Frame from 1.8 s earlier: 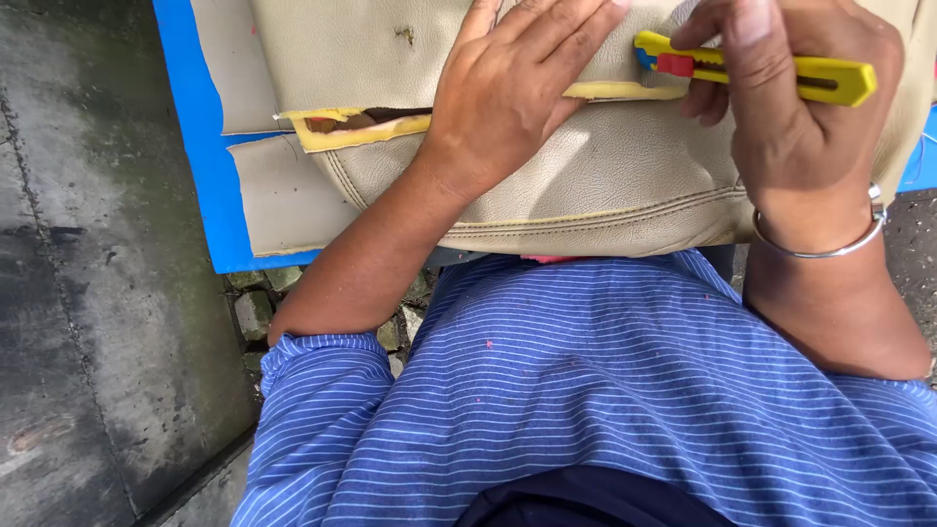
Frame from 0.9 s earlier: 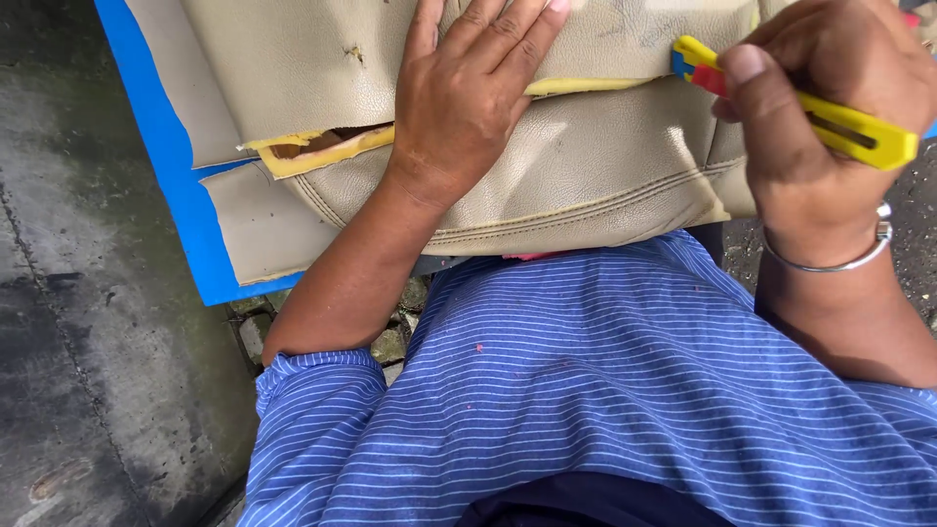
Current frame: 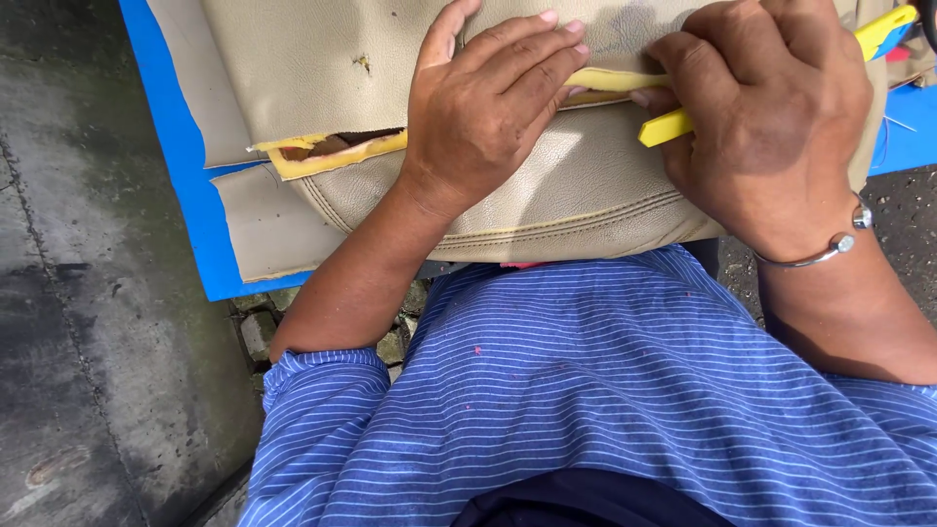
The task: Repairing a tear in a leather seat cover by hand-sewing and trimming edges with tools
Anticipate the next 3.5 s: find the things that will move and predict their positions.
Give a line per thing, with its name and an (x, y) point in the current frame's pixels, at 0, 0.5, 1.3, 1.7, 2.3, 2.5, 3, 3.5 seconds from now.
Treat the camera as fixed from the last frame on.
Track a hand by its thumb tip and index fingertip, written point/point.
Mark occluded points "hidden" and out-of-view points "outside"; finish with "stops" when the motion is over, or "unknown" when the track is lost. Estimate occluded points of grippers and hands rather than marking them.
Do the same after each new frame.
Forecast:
yellow utility knife: (776, 78) (745, 93) (755, 103) hidden hidden hidden hidden hidden
beige leather seat cover: (542, 110) (526, 101) (543, 96) (537, 92) (534, 89) (533, 87) (529, 89) (519, 88)
sewing needle with brown thread: (899, 123) (899, 123) (899, 123) (899, 123) (899, 123) (899, 123) outside outside
left hand: (579, 73)/(586, 46) (618, 159)/(613, 90) (644, 103)/(638, 79) (639, 116)/(628, 93) (647, 119)/(630, 94) (648, 118)/(633, 90) (643, 124)/(632, 90) (696, 100)/outside
right hand: (647, 60)/(664, 51) (693, 52)/(693, 35) (737, 37)/(705, 49) unknown

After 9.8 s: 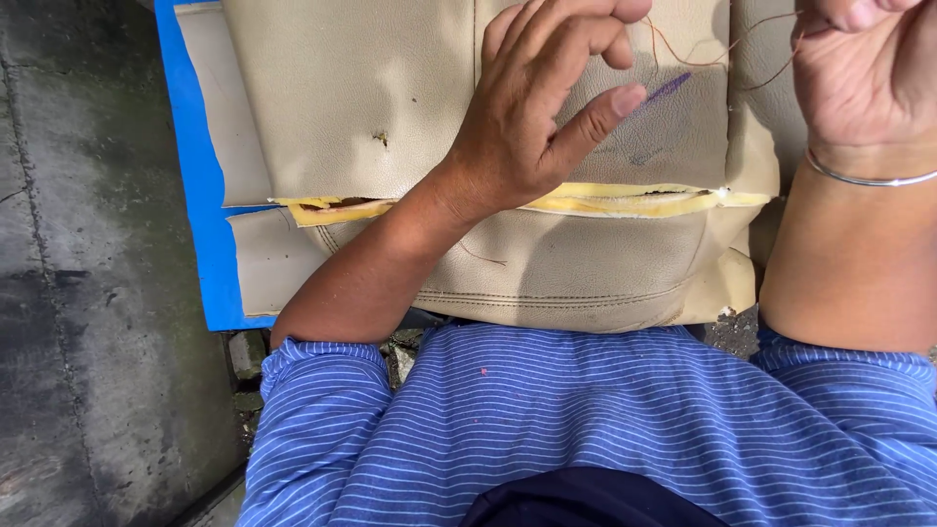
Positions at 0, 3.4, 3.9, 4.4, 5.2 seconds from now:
sewing needle with brown thread: (725, 47) (680, 32) (609, 26) (600, 54) (594, 69)
left hand: (633, 91)/(627, 57) (522, 9)/(505, 53) (500, 54)/(497, 83) (522, 47)/(519, 85) (553, 67)/(550, 102)

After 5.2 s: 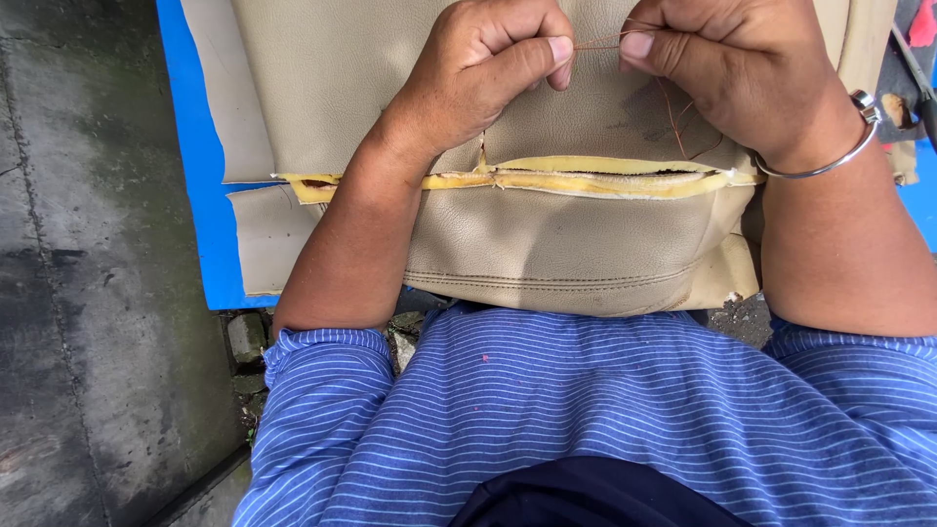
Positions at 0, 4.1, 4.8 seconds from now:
sewing needle with brown thread: (608, 48) (653, 58) (648, 59)
left hand: (566, 44)/(562, 82) (543, 7)/(532, 48) unknown

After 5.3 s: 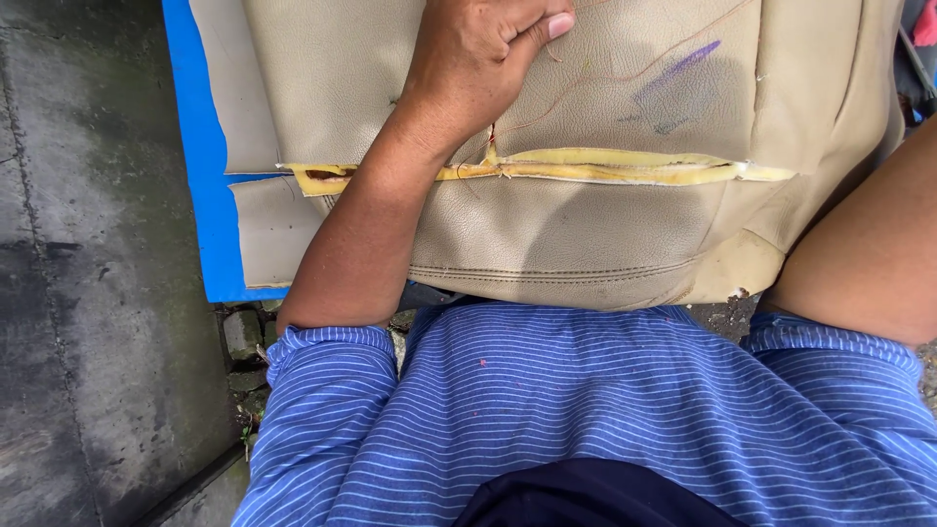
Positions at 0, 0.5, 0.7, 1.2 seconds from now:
sewing needle with brown thread: (659, 56) (745, 2) (756, 121) (667, 79)
left hand: (565, 17)/(553, 30) (638, 45)/outside (766, 77)/outside outside

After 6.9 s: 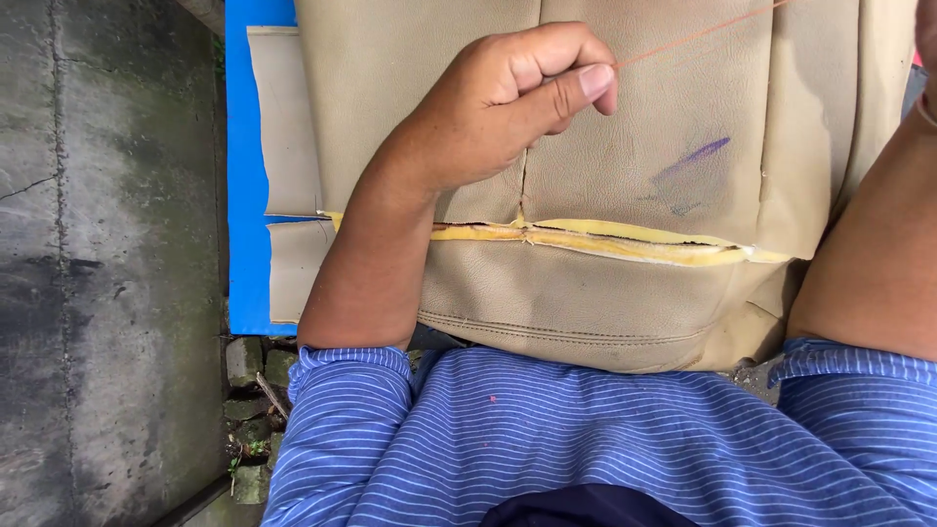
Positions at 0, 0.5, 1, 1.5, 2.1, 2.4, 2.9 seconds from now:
beige leather seat cover: (571, 183) (571, 183) (588, 207) (590, 205) (583, 201) stops
sewing needle with brown thread: (703, 32) (831, 354) (834, 262) (764, 198) (749, 181) (755, 176) (774, 200)
left hand: (604, 80)/(605, 113) (664, 457)/(658, 448) (699, 240)/(736, 207) (739, 203)/(718, 191) (739, 192)/(708, 179) (723, 185)/(705, 174) (720, 191)/(728, 166)

